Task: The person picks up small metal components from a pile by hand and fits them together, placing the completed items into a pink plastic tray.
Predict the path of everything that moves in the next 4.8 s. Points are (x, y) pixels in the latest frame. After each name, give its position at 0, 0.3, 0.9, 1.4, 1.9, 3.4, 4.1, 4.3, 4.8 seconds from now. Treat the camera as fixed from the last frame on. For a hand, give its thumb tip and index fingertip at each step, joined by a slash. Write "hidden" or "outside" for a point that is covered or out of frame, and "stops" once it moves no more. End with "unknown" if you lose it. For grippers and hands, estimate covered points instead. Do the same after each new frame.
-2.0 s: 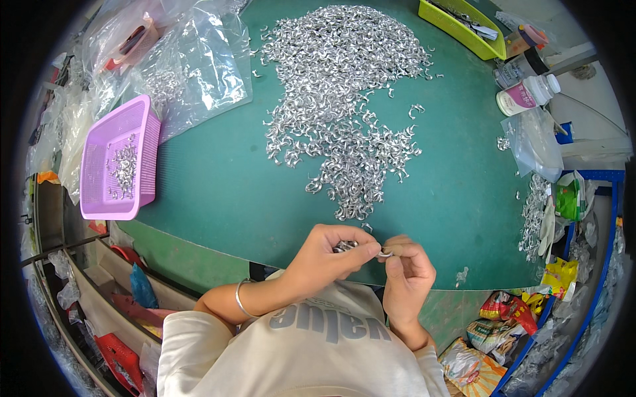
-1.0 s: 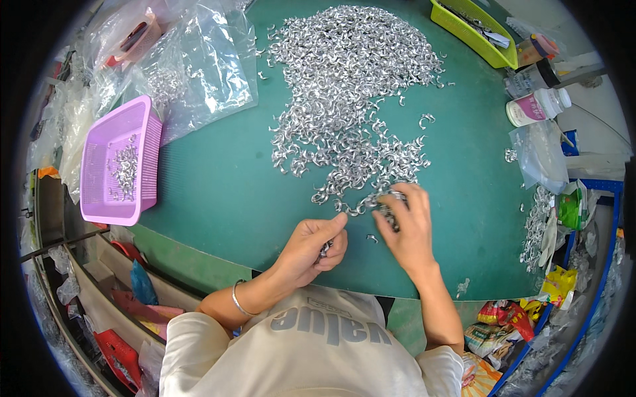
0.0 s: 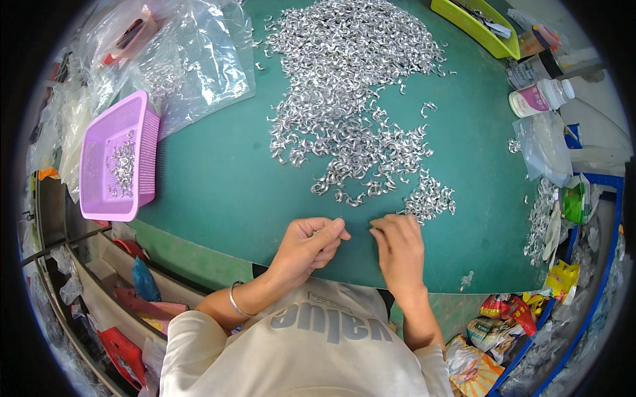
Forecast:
handful of small silver metal parts: (317, 236) (333, 250) (336, 252) (343, 243) (344, 252) (345, 252) (103, 182) hidden hidden
small curved silver metal part: (373, 229) (386, 245) (381, 250) (376, 257) hidden hidden hidden hidden hidden
small curved silver metal part: hidden hidden hidden hidden (406, 181) (394, 256) hidden hidden hidden
left hand: (339, 223)/(344, 239) (368, 259)/(370, 240) (372, 255)/(373, 245) (370, 247)/(368, 251) (365, 229)/(374, 235) (381, 260)/(384, 254) (113, 156)/(109, 156) (214, 105)/(222, 106) (311, 76)/(311, 60)
right hand: (378, 232)/(380, 220) (389, 238)/(388, 228) (382, 257)/(384, 245) (383, 254)/(383, 245) (410, 188)/(414, 185) (394, 259)/(403, 248) (408, 218)/(434, 182) (391, 160)/(399, 118) (336, 109)/(343, 71)

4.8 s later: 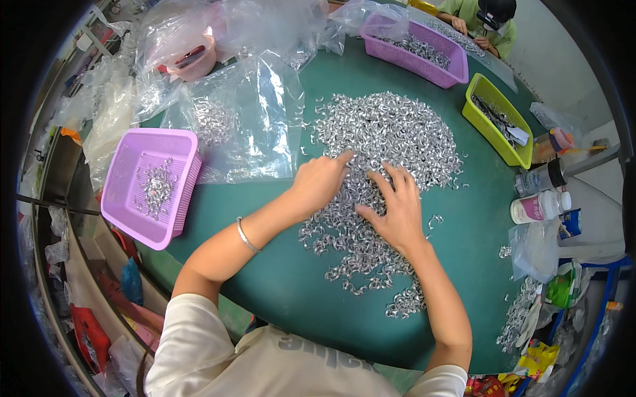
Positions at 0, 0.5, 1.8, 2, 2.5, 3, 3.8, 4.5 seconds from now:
handful of small silver metal parts: hidden hidden hidden hidden hidden (329, 302) (328, 314) (326, 316)
small curved silver metal part: hidden hidden hidden hidden hidden (364, 305) (362, 318) hidden
left hand: (346, 171)/(350, 154) (337, 203)/(339, 191) (291, 257)/(302, 248) (302, 268)/(308, 262) (342, 310)/(342, 324) (356, 309)/(360, 298) (355, 323)/(358, 316) (340, 304)/(346, 309)
right hand: (360, 207)/(374, 175) (361, 212)/(376, 177) (379, 297)/(377, 285) (405, 298)/(404, 291) (376, 271)/(378, 266) (366, 314)/(370, 304) (362, 324)/(369, 313) (377, 268)/(379, 263)

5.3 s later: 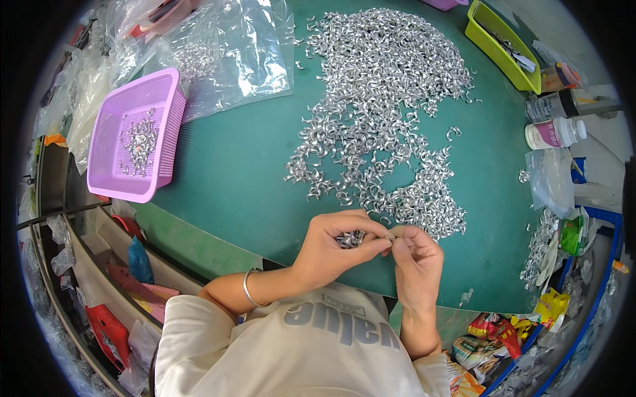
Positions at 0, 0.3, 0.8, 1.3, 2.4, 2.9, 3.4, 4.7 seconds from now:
handful of small silver metal parts: (350, 239) (347, 243) (345, 246) (347, 256) hidden (345, 233) (352, 234) (363, 244)
small curved silver metal part: (392, 240) (391, 248) (390, 252) (374, 249) hidden hidden hidden hidden
small curved silver metal part: hidden hidden hidden hidden hidden (421, 218) (422, 222) (401, 253)
left hand: (382, 244)/(387, 236) (379, 253)/(384, 244) (376, 252)/(381, 247) (366, 246)/(367, 252) (364, 220)/(366, 246) (369, 229)/(372, 240) (381, 236)/(385, 231) (392, 253)/(393, 249)
right hand: (394, 241)/(388, 231) (394, 246)/(390, 240) (383, 258)/(394, 241) (391, 250)/(398, 240) (417, 221)/(425, 213) (422, 223)/(426, 217) (421, 227)/(425, 222) (400, 251)/(399, 242)

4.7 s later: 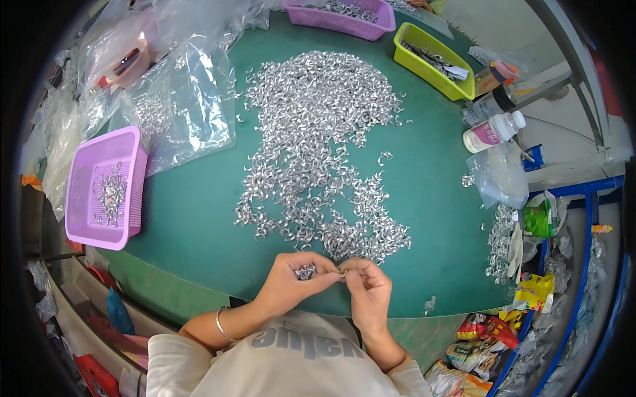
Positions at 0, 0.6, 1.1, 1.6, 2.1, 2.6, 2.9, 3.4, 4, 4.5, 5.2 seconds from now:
handful of small silver metal parts: (306, 272) (307, 272) (305, 285) (301, 279) (298, 284) (294, 268) (293, 267) (306, 265) (317, 250) (313, 254) (312, 261)
small curved silver metal part: (343, 275) (341, 271) (323, 279) hidden hidden hidden hidden hidden hidden hidden hidden
small curved silver metal part: hidden hidden hidden hidden hidden hidden (362, 231) (365, 245) (349, 252) (347, 254) (345, 262)
left hand: (334, 276)/(335, 273) (334, 274)/(338, 266) (318, 271)/(321, 282) (308, 262)/(319, 279) (316, 257)/(325, 269) (318, 259)/(326, 269) (316, 258)/(324, 269) (333, 263)/(337, 254) (340, 249)/(343, 250) (335, 249)/(342, 252) (333, 252)/(339, 260)
right hand: (342, 273)/(340, 266) (340, 276)/(347, 267) (360, 257)/(371, 237) (343, 259)/(347, 247) (368, 237)/(371, 231) (359, 233)/(358, 226) (366, 237)/(366, 230) (364, 249)/(368, 237) (354, 258)/(356, 246) (354, 256)/(357, 242) (348, 266)/(347, 254)

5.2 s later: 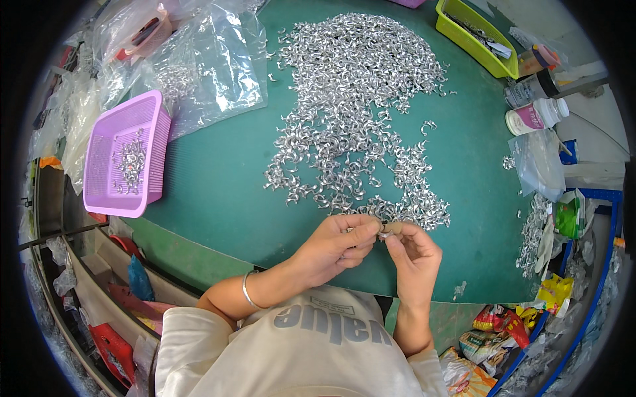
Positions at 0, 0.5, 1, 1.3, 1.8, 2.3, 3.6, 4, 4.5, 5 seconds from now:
handful of small silver metal parts: (349, 231) (343, 245) (344, 245) (347, 246) (353, 250) (348, 252) (337, 244) (336, 231) (350, 240) (350, 254)
small curved silver metal part: (384, 235) (386, 244) (384, 254) (384, 255) (388, 257) (388, 260) hidden hidden hidden hidden
small curved silver metal part: hidden hidden hidden hidden hidden hidden hidden (408, 187) (389, 236) (387, 251)
left hand: (372, 223)/(378, 232) (375, 247)/(376, 243) (373, 251)/(376, 249) (373, 252)/(380, 250) (377, 255)/(384, 258) (378, 258)/(379, 254) (353, 215)/(364, 228) (359, 221)/(368, 230) (382, 240)/(383, 232) (383, 257)/(379, 248)
right hand: (386, 240)/(387, 227) (392, 247)/(381, 239) (383, 255)/(389, 244) (380, 255)/(390, 248) (384, 258)/(391, 250) (382, 264)/(390, 252) (407, 215)/(414, 204) (409, 193)/(412, 188) (389, 241)/(394, 226) (391, 253)/(397, 241)

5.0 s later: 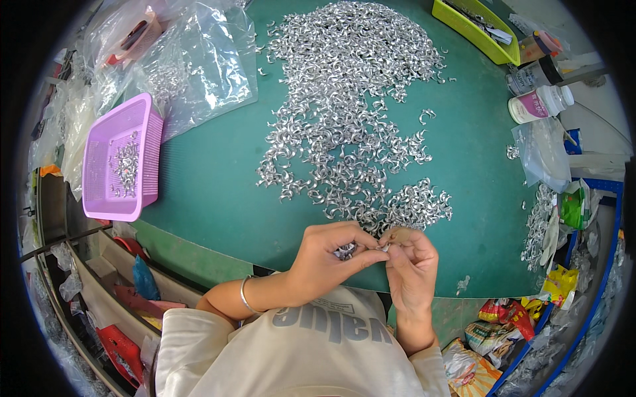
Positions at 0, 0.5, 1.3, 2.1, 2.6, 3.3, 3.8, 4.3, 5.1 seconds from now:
handful of small silver metal parts: (346, 251) (347, 245) (341, 240) (347, 235) (345, 234) (347, 247) (349, 242) (333, 233) (330, 223)
small curved silver metal part: hidden hidden (410, 184) (389, 240) (387, 243) (388, 251) (370, 238) hidden hidden
left hand: (380, 255)/(375, 245) (376, 250)/(377, 253) (352, 227)/(373, 233) (377, 238)/(380, 234) (375, 238)/(381, 241) (380, 255)/(380, 255) (368, 227)/(378, 233) (343, 203)/(353, 224) (355, 219)/(364, 224)
right hand: (389, 250)/(394, 237) (387, 250)/(397, 242) (409, 192)/(411, 179) (389, 245)/(384, 236) (388, 247)/(385, 240) (395, 250)/(382, 254) (382, 237)/(391, 229) (375, 227)/(374, 193) (406, 187)/(411, 168)

